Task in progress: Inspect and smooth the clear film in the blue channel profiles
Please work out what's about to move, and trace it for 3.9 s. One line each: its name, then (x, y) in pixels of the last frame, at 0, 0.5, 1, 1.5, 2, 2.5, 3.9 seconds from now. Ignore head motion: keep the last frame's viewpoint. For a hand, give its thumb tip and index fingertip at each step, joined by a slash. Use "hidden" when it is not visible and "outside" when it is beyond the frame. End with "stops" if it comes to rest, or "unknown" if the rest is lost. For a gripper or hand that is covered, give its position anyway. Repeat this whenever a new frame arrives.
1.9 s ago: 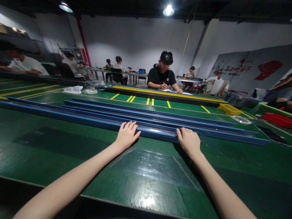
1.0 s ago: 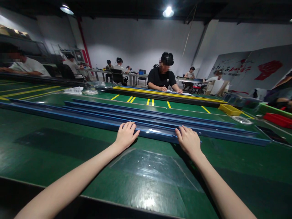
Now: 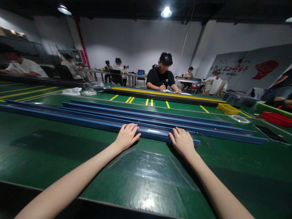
left hand: (140, 134)/(139, 129) (140, 134)/(139, 129) (133, 127)/(130, 127) (135, 130)/(136, 124) (138, 133)/(140, 128) (134, 129)/(134, 127) (134, 129)/(134, 127)
right hand: (170, 133)/(173, 131) (170, 134)/(173, 131) (167, 135)/(167, 129) (170, 133)/(171, 131) (168, 134)/(168, 129) (179, 129)/(180, 133) (179, 130)/(179, 133)

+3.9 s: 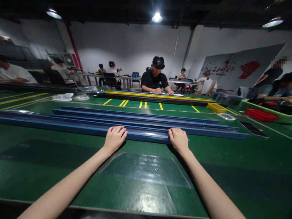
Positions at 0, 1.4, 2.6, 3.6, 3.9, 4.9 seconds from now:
left hand: (126, 132)/(127, 131) (128, 134)/(128, 130) (128, 134)/(127, 130) (134, 138)/(137, 133) (141, 137)/(144, 133) (158, 141)/(159, 134)
right hand: (170, 130)/(171, 133) (170, 131)/(170, 132) (170, 132)/(170, 132) (170, 132)/(170, 132) (170, 131)/(170, 132) (178, 128)/(176, 127)

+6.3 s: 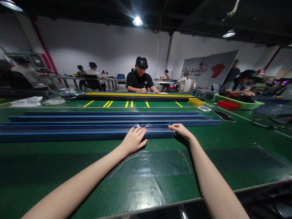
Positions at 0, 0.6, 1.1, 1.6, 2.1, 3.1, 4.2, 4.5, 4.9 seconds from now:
left hand: (147, 140)/(147, 131) (140, 133)/(144, 133) (142, 134)/(144, 132) (142, 134)/(145, 132) (142, 134)/(145, 132) (143, 134)/(144, 132) (143, 135)/(140, 134) stops
right hand: (169, 126)/(172, 131) (168, 126)/(173, 131) (168, 128)/(173, 133) (168, 130)/(172, 134) (171, 132)/(173, 135) (171, 132)/(173, 135) (171, 128)/(173, 131) (170, 119)/(171, 124) (149, 131)/(152, 132)

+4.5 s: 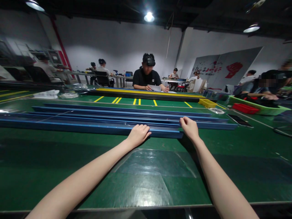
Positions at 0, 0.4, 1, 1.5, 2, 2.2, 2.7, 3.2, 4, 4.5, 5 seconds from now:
long blue channel profile with clear film: (75, 127) (75, 127) (75, 127) (76, 128) (97, 128) (97, 128) (98, 129) (98, 128) (97, 129) (110, 130) (112, 130)
right hand: (180, 119)/(180, 124) (157, 130)/(160, 131) (156, 132)/(157, 132) (158, 133)/(158, 133) (175, 133)/(177, 133) (175, 133)/(177, 133) (175, 133)/(177, 133) (175, 133)/(177, 133) (161, 132)/(166, 131) (175, 133)/(181, 133) (172, 135)/(177, 134)

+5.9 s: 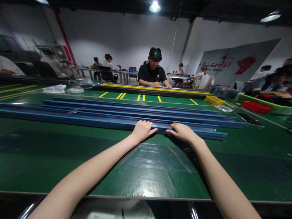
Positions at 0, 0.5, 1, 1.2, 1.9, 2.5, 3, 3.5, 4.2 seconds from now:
long blue channel profile with clear film: (119, 125) (119, 126) (118, 125) (122, 124) (126, 125) (127, 125) (127, 126) (131, 126) (140, 127)
right hand: (167, 130)/(170, 131) (166, 131)/(168, 128) (169, 130)/(169, 128) (173, 130)/(174, 129) (178, 130)/(179, 130) (171, 130)/(178, 129) (165, 130)/(168, 129) (167, 129)/(170, 130) (177, 131)/(184, 131)

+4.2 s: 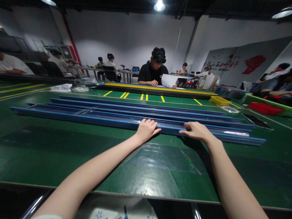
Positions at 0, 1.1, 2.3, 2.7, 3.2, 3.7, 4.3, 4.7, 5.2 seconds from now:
long blue channel profile with clear film: (144, 127) (143, 127) (148, 127) (153, 128) stops
right hand: (181, 131)/(188, 132) (173, 131)/(176, 128) (181, 131)/(184, 131) (182, 131)/(188, 132) (171, 132)/(173, 132) (171, 132)/(173, 131) (169, 132)/(170, 129) (165, 133)/(165, 127) (168, 131)/(168, 128)

